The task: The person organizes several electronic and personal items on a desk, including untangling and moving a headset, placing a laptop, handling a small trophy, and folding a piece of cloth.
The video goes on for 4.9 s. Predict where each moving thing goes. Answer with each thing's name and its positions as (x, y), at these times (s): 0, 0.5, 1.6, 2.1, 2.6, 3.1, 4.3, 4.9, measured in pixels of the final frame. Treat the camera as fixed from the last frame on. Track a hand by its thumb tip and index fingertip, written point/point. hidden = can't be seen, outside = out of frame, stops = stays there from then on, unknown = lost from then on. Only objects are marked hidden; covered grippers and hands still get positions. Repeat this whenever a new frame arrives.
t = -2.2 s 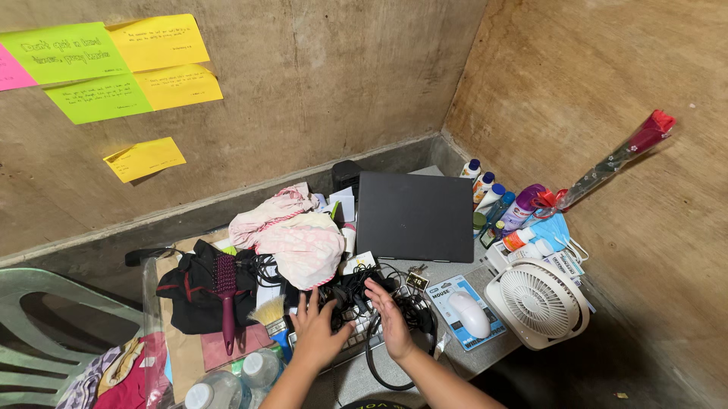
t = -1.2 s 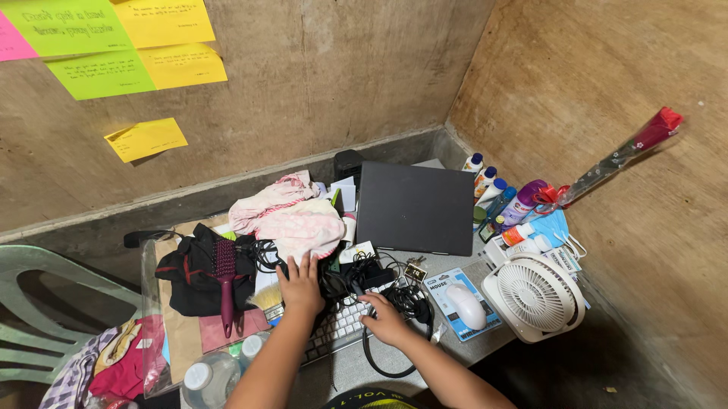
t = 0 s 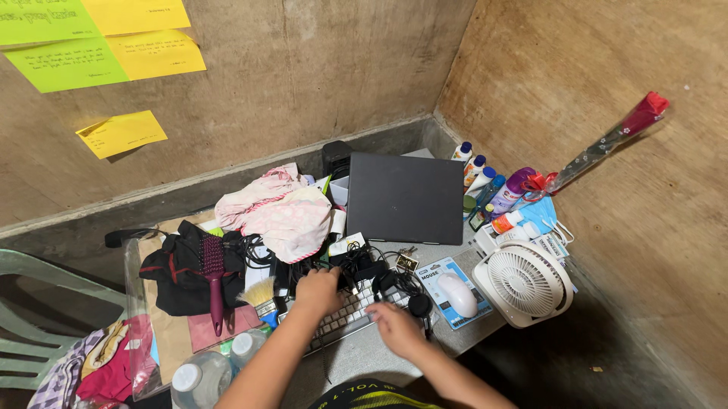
black wired headset: (402, 304) (403, 293) (368, 219) (329, 225) (311, 330) (344, 330) (362, 323) (357, 333)
left hand: (341, 299)/(336, 271) (386, 281)/(380, 286) (285, 226)/(311, 243) (269, 235)/(286, 252) (315, 279)/(314, 289) (339, 274)/(337, 277) (344, 262)/(348, 255) (340, 265)/(348, 255)
right hand: (381, 319)/(366, 309) (406, 289)/(391, 271) (353, 312)/(365, 303) (372, 279)/(375, 289) (386, 258)/(384, 273) (380, 247)/(369, 254) (383, 258)/(372, 254) (375, 285)/(376, 268)

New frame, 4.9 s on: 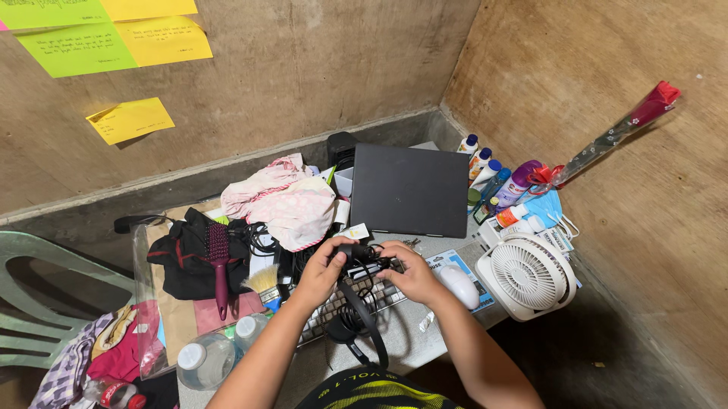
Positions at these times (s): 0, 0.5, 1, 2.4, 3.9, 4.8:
black wired headset: (359, 322) (364, 320) (372, 310) (384, 295) (431, 285) (476, 205)
black power adapter: (354, 252) (364, 250) (337, 236) (323, 270) (318, 258) (316, 260)
left hand: (345, 254)/(353, 245) (359, 256)/(359, 234) (336, 246)/(333, 233) (330, 274)/(322, 273) (326, 268)/(314, 262) (365, 293)/(364, 283)
right hand: (379, 276)/(381, 259) (392, 282)/(387, 283) (384, 285)/(378, 266) (425, 258)/(412, 269) (530, 261)/(506, 270) (566, 208)/(539, 203)

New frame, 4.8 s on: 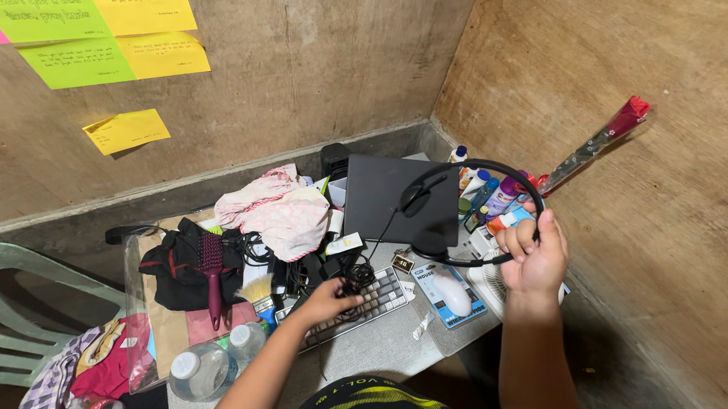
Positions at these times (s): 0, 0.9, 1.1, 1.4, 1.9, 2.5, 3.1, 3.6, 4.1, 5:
black wired headset: (466, 212) (402, 283) (395, 284) (374, 276) (359, 280) (350, 285) (351, 265) (363, 253) (363, 256) (353, 268)
left hand: (359, 301)/(359, 292) (367, 277)/(386, 259) (379, 286)/(384, 281) (364, 260)/(368, 264) (369, 253)/(377, 256) (340, 233)/(354, 243) (350, 247)/(351, 250) (349, 246)/(361, 245) (342, 243)/(348, 245) (344, 241)/(346, 250)
right hand: (551, 215)/(525, 210) (434, 255)/(422, 254) (423, 244)/(412, 246) (413, 258)/(411, 246) (376, 278)/(370, 258) (396, 303)/(380, 268) (410, 259)/(388, 255) (372, 288)/(378, 252) (388, 282)/(388, 259) (390, 295)/(377, 280)

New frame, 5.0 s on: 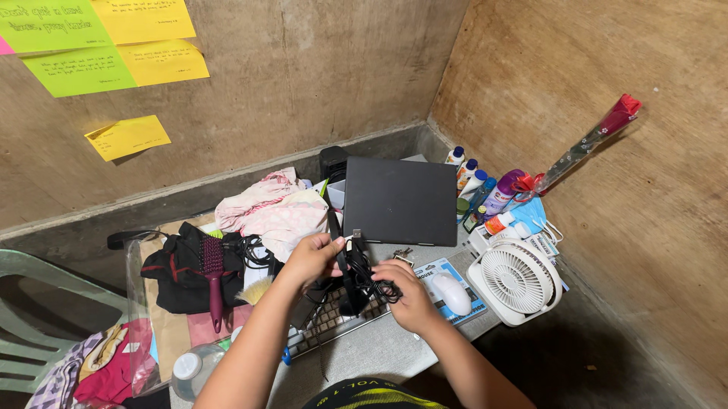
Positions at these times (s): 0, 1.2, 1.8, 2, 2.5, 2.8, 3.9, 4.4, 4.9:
black wired headset: (350, 267) (376, 267) (384, 228) (381, 220) (376, 184) (373, 162) (313, 152) (309, 153) (323, 152)
small black speaker: (333, 161) (333, 161) (333, 161) (333, 161) (333, 161) (333, 161) (329, 165) (321, 163) (323, 147)
left hand: (341, 241)/(343, 250) (375, 245)/(375, 240) (340, 207)/(352, 218) (339, 200)/(351, 209) (344, 159)/(348, 152) (375, 147)/(366, 113) (310, 151)/(310, 146) (307, 151)/(307, 146) (317, 150)/(318, 145)
right hand: (387, 293)/(374, 278) (404, 276)/(411, 247) (410, 259)/(407, 223) (407, 250)/(396, 215) (406, 203)/(397, 184) (386, 186)/(382, 170) (325, 174)/(324, 151) (323, 170)/(315, 146) (322, 155)/(317, 128)

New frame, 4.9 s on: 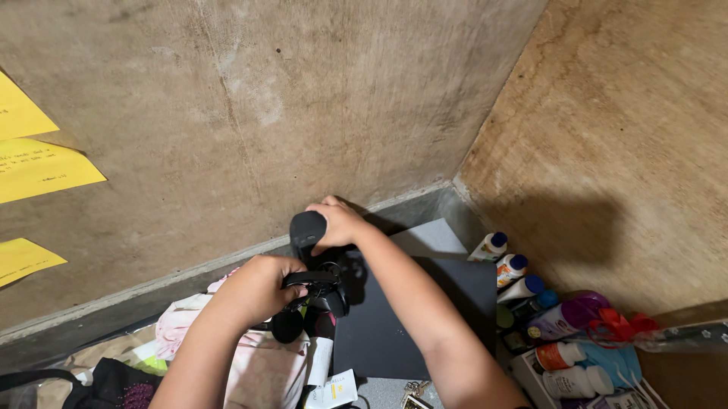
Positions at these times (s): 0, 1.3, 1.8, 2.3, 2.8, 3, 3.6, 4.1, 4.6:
black wired headset: (312, 295) (418, 241) (412, 238) (420, 212) (450, 174) (465, 168) (449, 163) (451, 171) (447, 178)
small black speaker: (317, 235) (442, 215) (441, 208) stops
left hand: (303, 294)/(304, 280) (408, 240)/(415, 230) (405, 235)/(407, 225) (415, 202)/(425, 192) (399, 221)/(386, 189) (384, 252)/(373, 226) (417, 212)/(393, 186) (421, 192)/(411, 176) (418, 194)/(408, 176)
right hand: (314, 256)/(308, 210) (437, 227)/(451, 193) (441, 220)/(455, 183) (429, 217)/(424, 197) (481, 185)/(475, 178) (492, 180)/(486, 173) (481, 174)/(467, 169) (484, 170)/(479, 172) (483, 185)/(491, 186)

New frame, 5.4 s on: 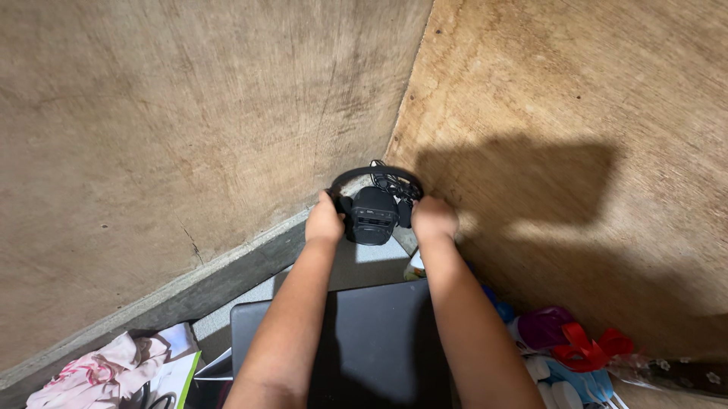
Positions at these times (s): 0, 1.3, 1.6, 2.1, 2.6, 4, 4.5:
left hand: (341, 218)/(325, 199) (326, 219)/(316, 211) (300, 260)/(310, 280) outside outside outside outside
right hand: (414, 199)/(423, 209) (408, 203)/(414, 213) (366, 245)/(347, 239) outside outside outside outside

